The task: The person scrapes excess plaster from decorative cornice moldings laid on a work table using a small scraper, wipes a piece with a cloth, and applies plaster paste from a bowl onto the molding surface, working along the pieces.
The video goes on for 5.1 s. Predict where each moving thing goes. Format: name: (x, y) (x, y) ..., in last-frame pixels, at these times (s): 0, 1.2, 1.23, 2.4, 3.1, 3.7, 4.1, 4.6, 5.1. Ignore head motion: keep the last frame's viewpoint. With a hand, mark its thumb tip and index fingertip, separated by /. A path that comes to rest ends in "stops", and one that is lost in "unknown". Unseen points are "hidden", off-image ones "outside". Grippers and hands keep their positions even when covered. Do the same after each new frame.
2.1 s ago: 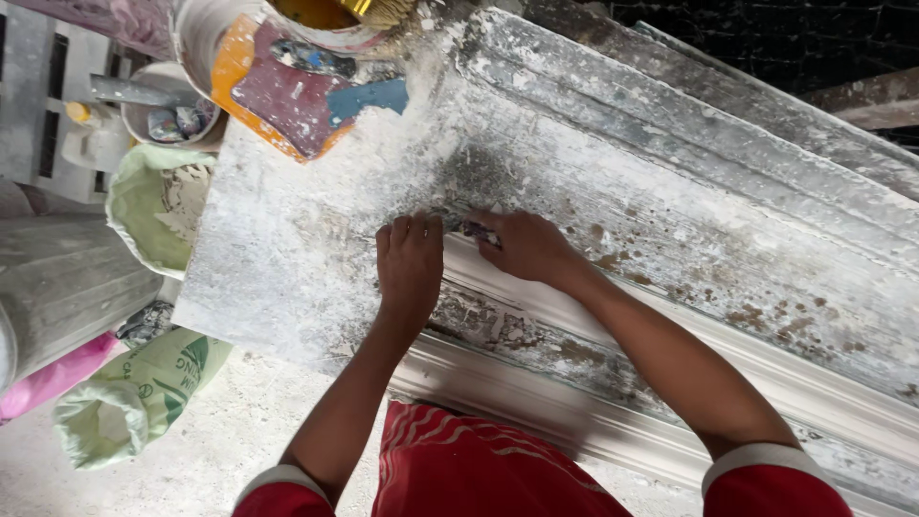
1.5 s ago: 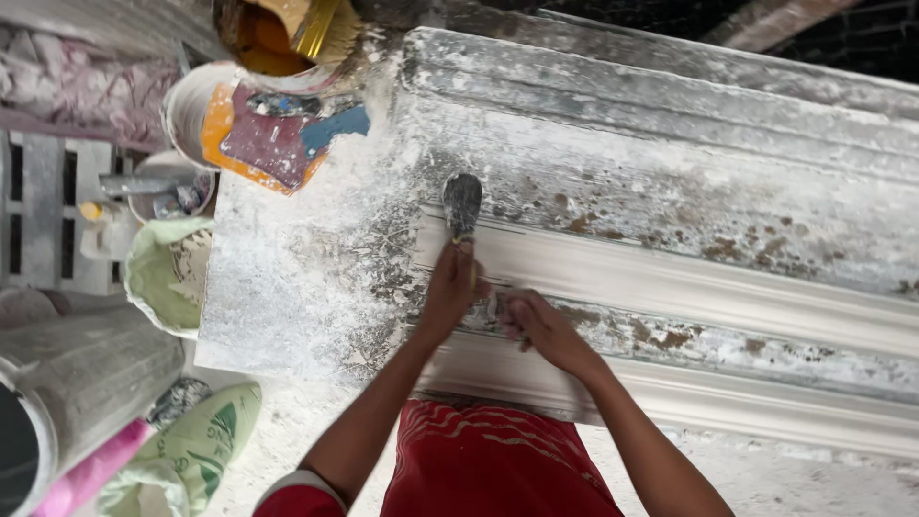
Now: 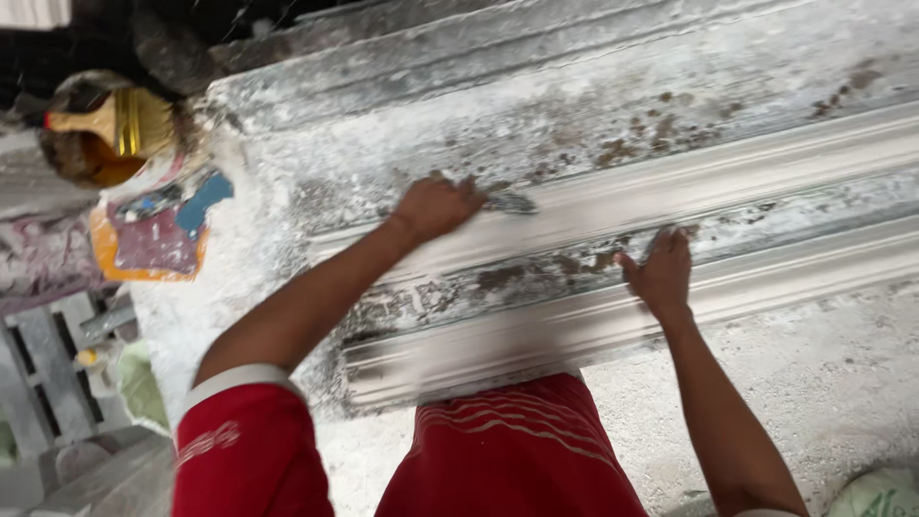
small metal scraper with purple handle: (495, 201) (886, 92) (909, 90) outside outside outside outside outside outside
left hand: (464, 206)/(476, 195) (849, 92)/(867, 82) (868, 86)/(888, 77) outside outside outside outside outside outside
right hand: (612, 252)/(669, 222) outside outside outside outside outside outside outside outside

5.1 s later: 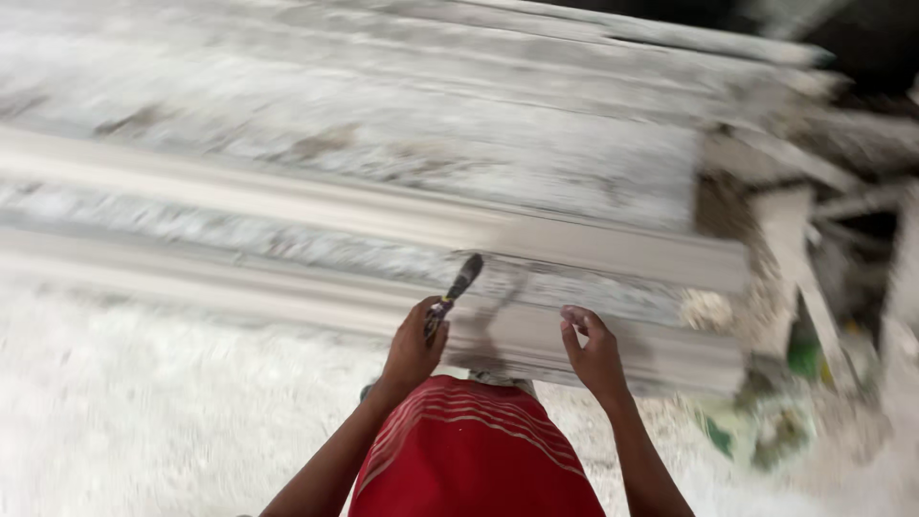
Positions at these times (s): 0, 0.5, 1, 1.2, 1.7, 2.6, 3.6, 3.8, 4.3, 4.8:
small metal scraper with purple handle: (452, 292) (180, 390) (78, 377) outside outside outside outside outside stops
left hand: (445, 323)/(435, 297) (196, 422)/(182, 403) (99, 394)/(82, 384) outside outside outside outside outside outside outside
right hand: (563, 323)/(565, 309) (262, 360)/(273, 355) (132, 306)/(145, 297) (26, 261)/(28, 246) outside outside (33, 211)/(84, 213) (30, 208)/(78, 209) (34, 211)/(86, 214) (39, 214)/(94, 208)

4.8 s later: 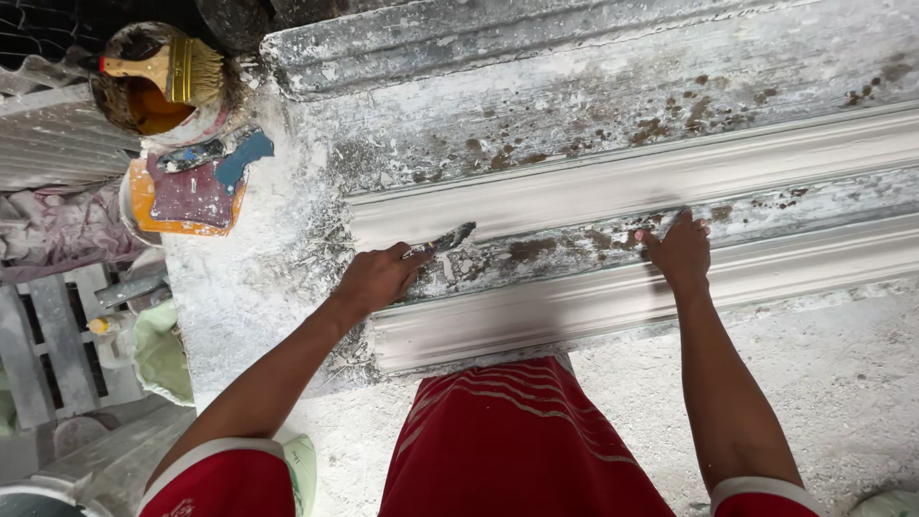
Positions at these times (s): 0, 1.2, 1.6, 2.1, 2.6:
small metal scraper with purple handle: (441, 241) (448, 241) (450, 237) (470, 234) (480, 228)
left hand: (409, 271)/(425, 255) (423, 265)/(435, 253) (430, 265)/(439, 249) (433, 262)/(454, 245) (453, 253)/(470, 236)

